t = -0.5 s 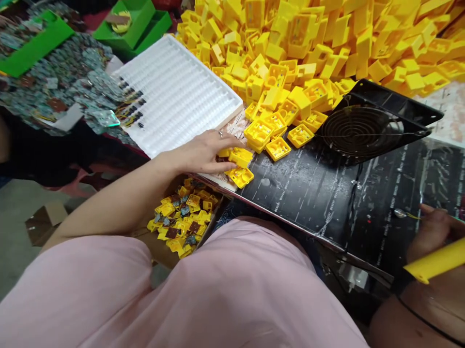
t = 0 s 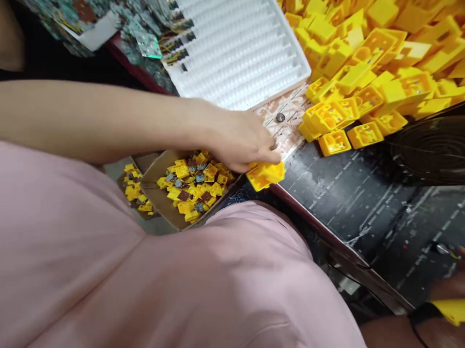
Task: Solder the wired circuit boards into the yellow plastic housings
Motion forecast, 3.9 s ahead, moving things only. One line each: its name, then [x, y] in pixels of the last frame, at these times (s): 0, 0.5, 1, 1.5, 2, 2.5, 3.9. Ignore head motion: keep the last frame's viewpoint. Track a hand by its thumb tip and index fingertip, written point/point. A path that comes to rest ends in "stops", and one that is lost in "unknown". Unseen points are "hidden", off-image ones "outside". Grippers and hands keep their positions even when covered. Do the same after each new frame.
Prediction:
yellow soldering gun: hidden hidden outside [410, 189] [429, 213] [407, 212] [379, 195]
yellow plastic housing: [317, 121] [317, 121] [336, 167] [316, 181] [320, 191] [311, 185] [308, 184]
yellow plastic housing: hidden hidden hidden [362, 192] [361, 214] [352, 213] [337, 199]
yellow plastic housing: [334, 143] [334, 143] [358, 158] [353, 172] stops
yellow plastic housing: [344, 110] [344, 110] [345, 140] [339, 148] stops
left hand: [244, 159]/[256, 163] [224, 182]/[222, 192] [336, 167]/[350, 156] [311, 170]/[318, 153] [333, 195]/[311, 177] [312, 193]/[318, 180] [303, 183]/[334, 177]

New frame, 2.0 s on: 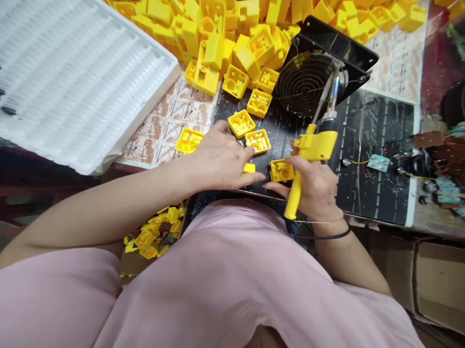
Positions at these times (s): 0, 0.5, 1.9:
yellow soldering gun: [317, 146] [305, 153] [286, 148]
yellow plastic housing: [248, 168] [240, 167] [235, 168]
yellow plastic housing: [281, 171] [274, 174] [262, 168]
left hand: [256, 167]/[236, 160] [241, 175]/[246, 158] [229, 170]/[253, 150]
right hand: [265, 184]/[278, 160] [269, 184]/[270, 166] [260, 179]/[254, 162]

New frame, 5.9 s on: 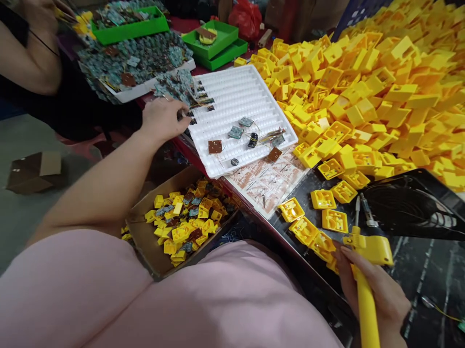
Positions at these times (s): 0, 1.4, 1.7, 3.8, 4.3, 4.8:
yellow soldering gun: [371, 251] hidden hidden [456, 305] [346, 258] [327, 249]
yellow plastic housing: [336, 263] hidden hidden [354, 259] stops
left hand: [185, 118]/[185, 113] [241, 134]/[246, 136] [188, 115]/[184, 115] [282, 192]/[279, 197] [283, 199]/[278, 200] [284, 198]/[279, 200]

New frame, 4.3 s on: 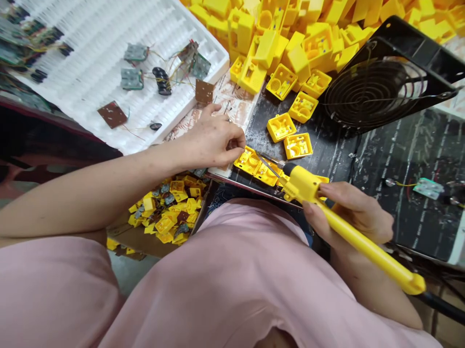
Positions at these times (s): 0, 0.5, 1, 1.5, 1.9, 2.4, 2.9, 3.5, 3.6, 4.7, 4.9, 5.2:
yellow soldering gun: [304, 186] [287, 183] [303, 182] [307, 179] [308, 184] [320, 183] [290, 190] [293, 183] [307, 182] [363, 171] [335, 151] [290, 147]
yellow plastic housing: [248, 160] [248, 160] [248, 160] [248, 160] [248, 160] [246, 158] [244, 160] [244, 160] [246, 161] [145, 132] hidden hidden
yellow plastic housing: [322, 184] [322, 184] [322, 184] [322, 184] [322, 184] [322, 184] [322, 184] [322, 184] [322, 184] [322, 184] [306, 189] [309, 188]
green wired circuit board: [197, 165] [197, 165] [197, 165] [197, 165] [197, 165] [197, 165] [197, 165] [197, 165] [197, 165] [197, 165] [197, 165] [211, 168]
left hand: [239, 147]/[237, 151] [240, 146]/[239, 150] [240, 145]/[238, 151] [233, 144]/[233, 150] [232, 147]/[231, 155] [240, 145]/[238, 155] [230, 158]/[225, 165] [231, 158]/[224, 165] [231, 159]/[225, 165] [198, 166]/[211, 122] [210, 188]/[203, 162] [213, 148]/[211, 146]
right hand: [295, 201]/[316, 189] [283, 194]/[294, 205] [296, 197]/[311, 206] [298, 197]/[334, 180] [301, 197]/[326, 184] [308, 197]/[348, 182] [285, 205]/[298, 207] [299, 205]/[304, 207] [314, 201]/[311, 202] [330, 204]/[397, 168] [292, 183]/[288, 173] [261, 182]/[264, 170]

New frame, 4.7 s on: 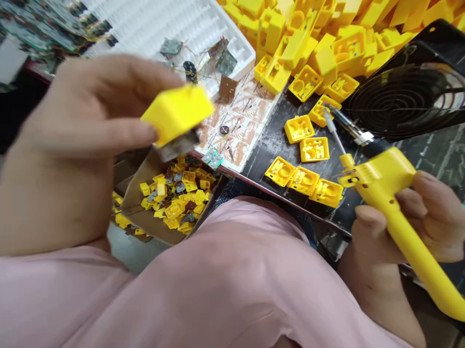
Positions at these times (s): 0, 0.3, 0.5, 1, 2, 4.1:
yellow soldering gun: [384, 179] [355, 157] [306, 148] [310, 168] [318, 208] hidden
yellow plastic housing: [328, 193] [318, 192] [321, 192] [327, 192] stops
green wired circuit board: [213, 158] [213, 158] [226, 161] [246, 167] [250, 163] hidden
left hand: [218, 153]/[233, 114] [223, 179]/[219, 154] [228, 142]/[226, 141] [250, 154]/[251, 160] [256, 162]/[252, 167] [263, 154]/[261, 158]
right hand: [342, 210]/[424, 179] [304, 185]/[301, 175] [272, 180]/[277, 169] unknown

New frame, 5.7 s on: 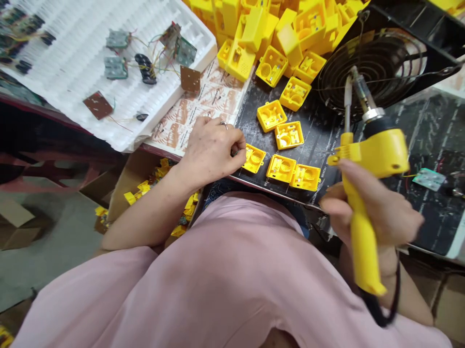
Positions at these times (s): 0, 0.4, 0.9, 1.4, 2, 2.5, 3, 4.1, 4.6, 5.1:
yellow soldering gun: [374, 155] [331, 148] [327, 147] [352, 154] [318, 143] [327, 140] [347, 129] [310, 147] [305, 154] [262, 162]
yellow plastic housing: [281, 168] [281, 168] [281, 168] [307, 173] [285, 164] [273, 157] [273, 157] [273, 157] [273, 157] hidden
yellow plastic housing: [306, 177] [303, 177] [305, 179] [324, 184] [301, 176] [303, 172] [292, 166] [281, 165] [281, 165] hidden
yellow plastic housing: [289, 135] [289, 135] [289, 135] [272, 143] [258, 147] stops
yellow plastic housing: [271, 116] [271, 116] [271, 116] [271, 116] [246, 118] [234, 133] [220, 149] stops
brown wired circuit board: [98, 105] [98, 105] [98, 105] [98, 105] [98, 105] [98, 105] hidden [196, 152] hidden hidden
left hand: [239, 147]/[239, 152] [250, 168]/[257, 153] [182, 179]/[197, 177] [270, 151]/[285, 129] [241, 129]/[271, 114] [236, 147]/[241, 121] [122, 121]/[143, 125] [216, 134]/[218, 135] [194, 135]/[205, 138] [205, 137]/[211, 140]
right hand: [304, 197]/[330, 166] [281, 183]/[292, 168] [281, 180]/[292, 167] [298, 182]/[311, 170] [280, 176]/[288, 162] [280, 175]/[291, 156] [280, 170]/[305, 147] [312, 195]/[325, 128] [340, 159]/[322, 134] [263, 177]/[273, 152]

